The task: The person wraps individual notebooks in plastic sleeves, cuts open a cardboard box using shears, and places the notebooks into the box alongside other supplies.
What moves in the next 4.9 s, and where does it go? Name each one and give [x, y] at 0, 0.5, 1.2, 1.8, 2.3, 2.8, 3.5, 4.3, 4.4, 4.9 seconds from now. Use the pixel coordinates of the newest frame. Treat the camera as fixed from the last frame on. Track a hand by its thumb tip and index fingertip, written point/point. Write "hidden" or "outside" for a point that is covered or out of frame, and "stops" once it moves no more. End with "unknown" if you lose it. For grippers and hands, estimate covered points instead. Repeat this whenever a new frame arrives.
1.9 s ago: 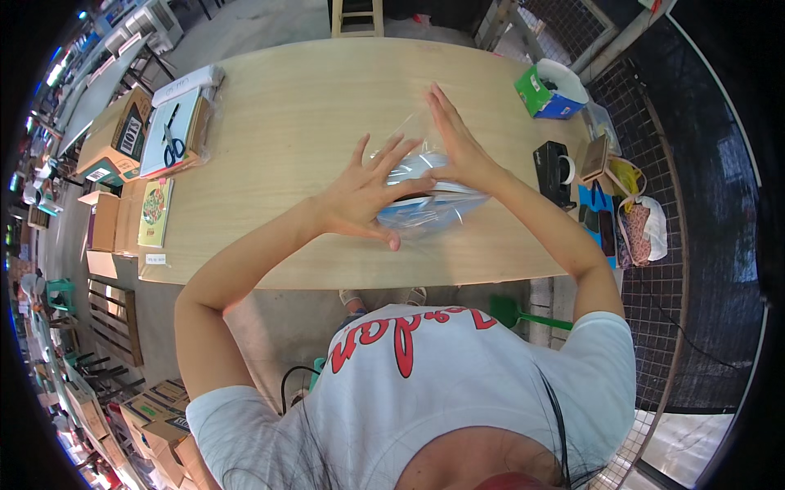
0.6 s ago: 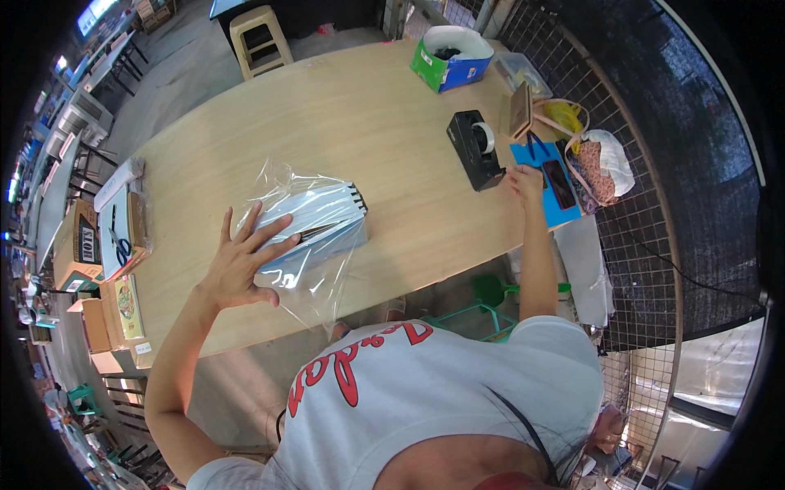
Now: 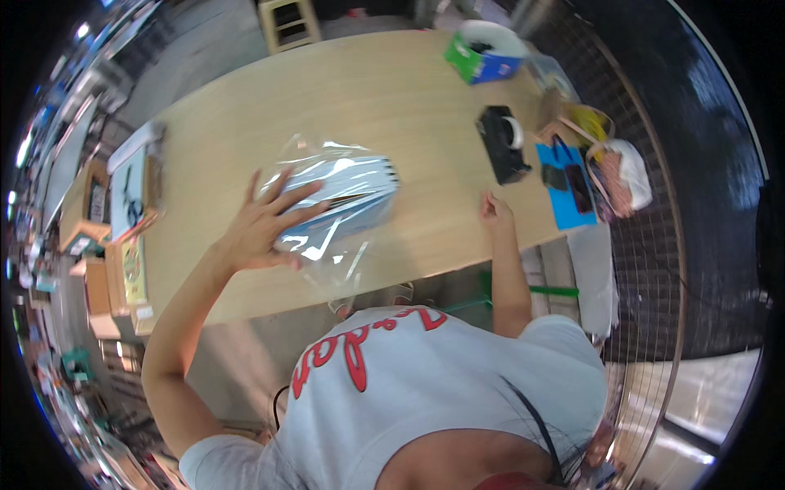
plastic-wrapped stack of spiral notebooks: [340, 202] [331, 213] [319, 211] [312, 224] [310, 205] [311, 230] [318, 221] [327, 205] [328, 206] [336, 199]
left hand: [307, 275]/[318, 204] [313, 273]/[329, 205] [292, 89]/[282, 36] [225, 95]/[196, 67] [344, 268]/[364, 259] [272, 145]/[242, 77] [305, 193]/[299, 187] [305, 191]/[290, 190] [305, 194]/[291, 192] [308, 175]/[294, 177]
right hand: [492, 198]/[492, 200] [316, 185]/[333, 178] [373, 221]/[359, 202] [354, 179]/[359, 167] [366, 213]/[353, 174] [425, 154]/[436, 146] [340, 186]/[349, 168] [365, 170]/[373, 160] [364, 168]/[372, 162] [370, 155]/[382, 148]

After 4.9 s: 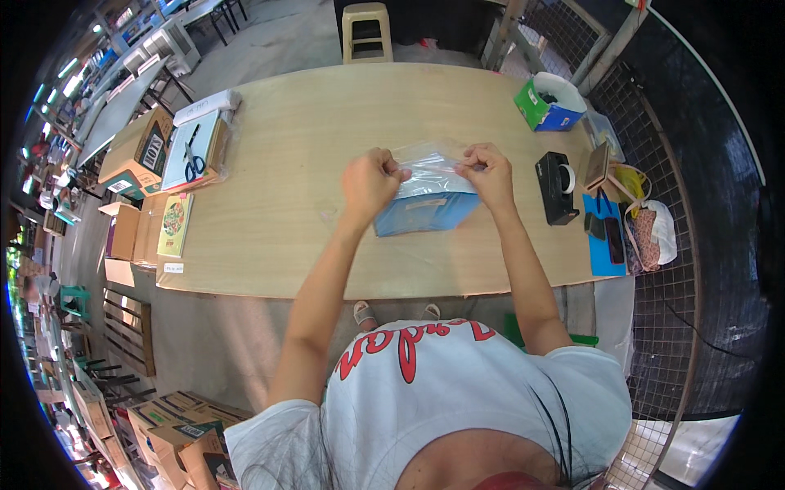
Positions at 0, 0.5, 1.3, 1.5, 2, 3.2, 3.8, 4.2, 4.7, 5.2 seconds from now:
left hand: [400, 172]/[387, 170] [401, 170]/[394, 157] [389, 180]/[398, 175] [392, 179]/[401, 174] [388, 183]/[389, 163] [399, 176]/[404, 163] [410, 162]/[404, 153] [395, 172]/[399, 161] [396, 179]/[401, 167] [391, 187]/[400, 179]
right hand: [455, 167]/[466, 164] [453, 168]/[450, 158] [468, 212]/[477, 182] [449, 183]/[444, 176] [435, 214]/[431, 214] [465, 162]/[466, 156] [454, 150]/[470, 117] [435, 210]/[423, 179] [460, 169]/[452, 153] [463, 167]/[455, 158]

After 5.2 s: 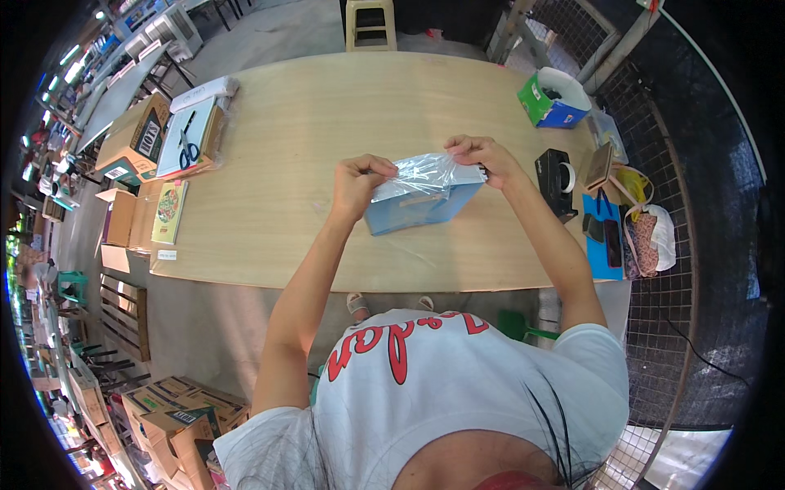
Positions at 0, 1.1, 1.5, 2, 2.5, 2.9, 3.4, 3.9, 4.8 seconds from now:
plastic-wrapped stack of spiral notebooks: [423, 194] [426, 188] [427, 189] [440, 189] [433, 195] [428, 190] [424, 198] [421, 197] [422, 190]
left hand: [382, 179]/[391, 171] [385, 213]/[401, 178] [417, 204]/[424, 165] [418, 207]/[432, 156] [418, 200]/[426, 157] [417, 200]/[427, 156] [458, 162]/[469, 143] [463, 153]/[468, 153] [457, 185]/[461, 176]
right hand: [458, 161]/[450, 151] [435, 213]/[430, 206] [443, 222]/[433, 207] [564, 202]/[563, 209] [517, 228]/[516, 231] [430, 200]/[432, 214] [477, 170]/[482, 134] [469, 166]/[472, 140] [570, 184]/[570, 181]

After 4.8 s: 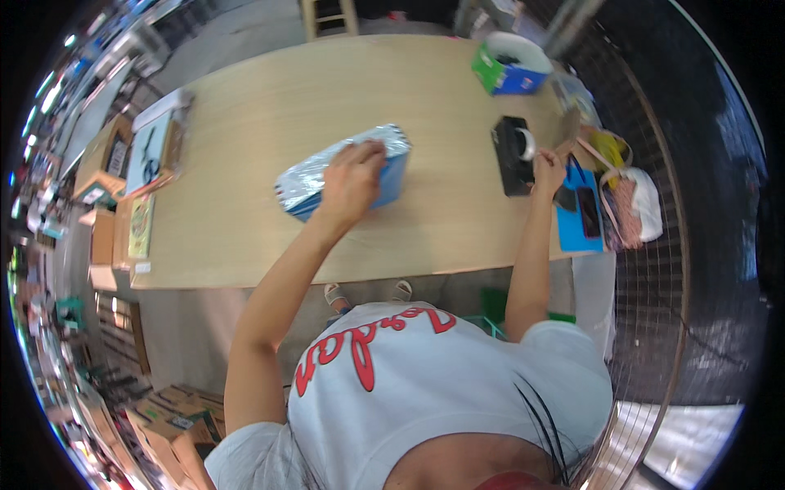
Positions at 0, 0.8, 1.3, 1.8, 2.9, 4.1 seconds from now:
plastic-wrapped stack of spiral notebooks: [343, 174] [352, 175] [346, 182] [363, 187] [175, 229] [145, 233]
blue-handled scissors: [150, 167] [150, 167] [150, 167] [150, 167] [150, 167] [157, 152]
left hand: [381, 164]/[384, 154] [390, 161]/[397, 148] [388, 161]/[392, 152] [279, 206]/[277, 191] [158, 237]/[148, 224] [122, 382]/[123, 384]
right hand: [534, 154]/[535, 150] [514, 192]/[512, 194] [399, 129]/[419, 74] [431, 136]/[414, 134] [185, 244]/[195, 212] [173, 155]/[178, 144]

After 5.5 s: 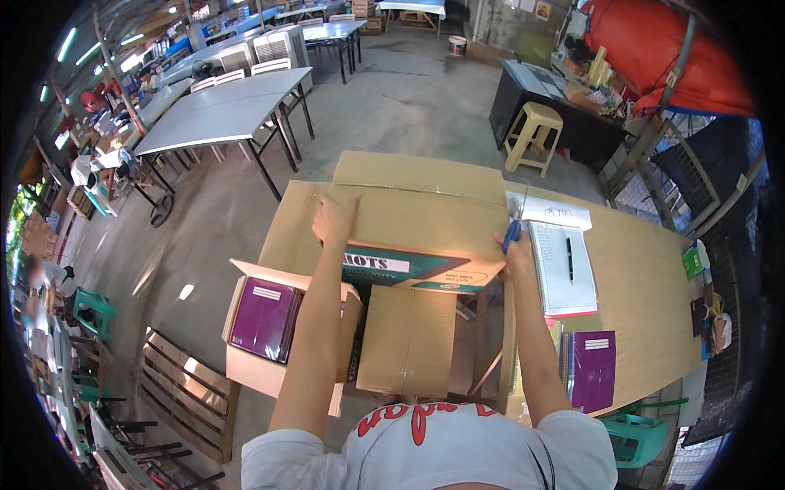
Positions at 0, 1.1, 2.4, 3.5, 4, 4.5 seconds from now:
blue-handled scissors: [512, 235] [534, 292] [533, 279] [548, 186] [498, 179] [447, 194]
large cardboard box with green print: [417, 223] [422, 223] [434, 217] [417, 224] [408, 226] [406, 241]
left hand: [359, 200]/[325, 198] [494, 283]/[494, 268] [502, 281]/[493, 268] [507, 245]/[502, 230] [464, 207]/[439, 210] [434, 264]/[423, 261]
right hand: [497, 234]/[507, 231] [516, 296]/[532, 292] [519, 281]/[528, 287] [547, 182]/[529, 200] [489, 175]/[486, 188] [441, 200]/[446, 196]

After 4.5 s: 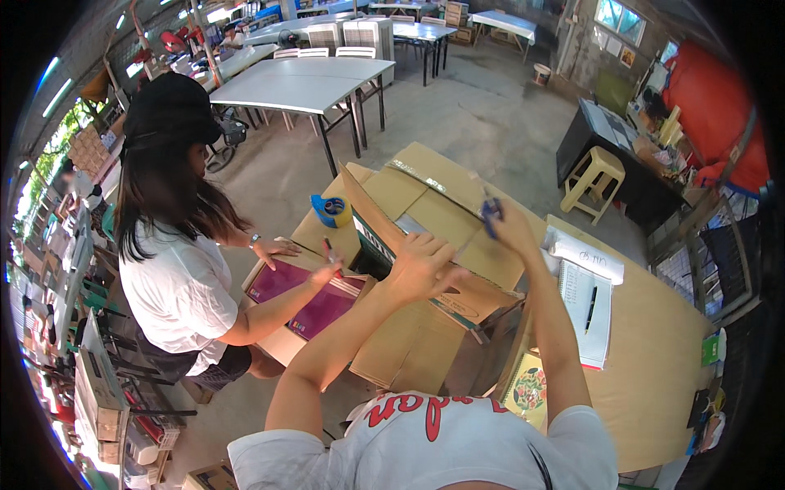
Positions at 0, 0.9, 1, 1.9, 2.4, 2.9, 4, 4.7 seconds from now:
blue-handled scissors: [488, 208] [418, 175] [413, 160] [516, 140] [504, 137] [506, 188] [577, 273] [614, 338]
large cardboard box with green print: [435, 239] [428, 221] [430, 222] [459, 219] [441, 230] [440, 239] [450, 231] [450, 231]
brown cardboard sheet: hidden hidden hidden [457, 212] [457, 212] [457, 212] [442, 210] [588, 282]
left hand: [455, 267]/[446, 261] [448, 277]/[443, 265] [450, 278]/[446, 267] [442, 329]/[440, 290] [414, 242]/[400, 205] [387, 210]/[391, 190] [413, 199]/[398, 172] [564, 306]/[578, 274]
right hand: [482, 214]/[489, 211] [418, 173]/[419, 161] [438, 154]/[436, 145] [510, 141]/[518, 135] [503, 144]/[516, 136] [490, 186]/[496, 181] [565, 283]/[570, 271] [593, 343]/[606, 332]

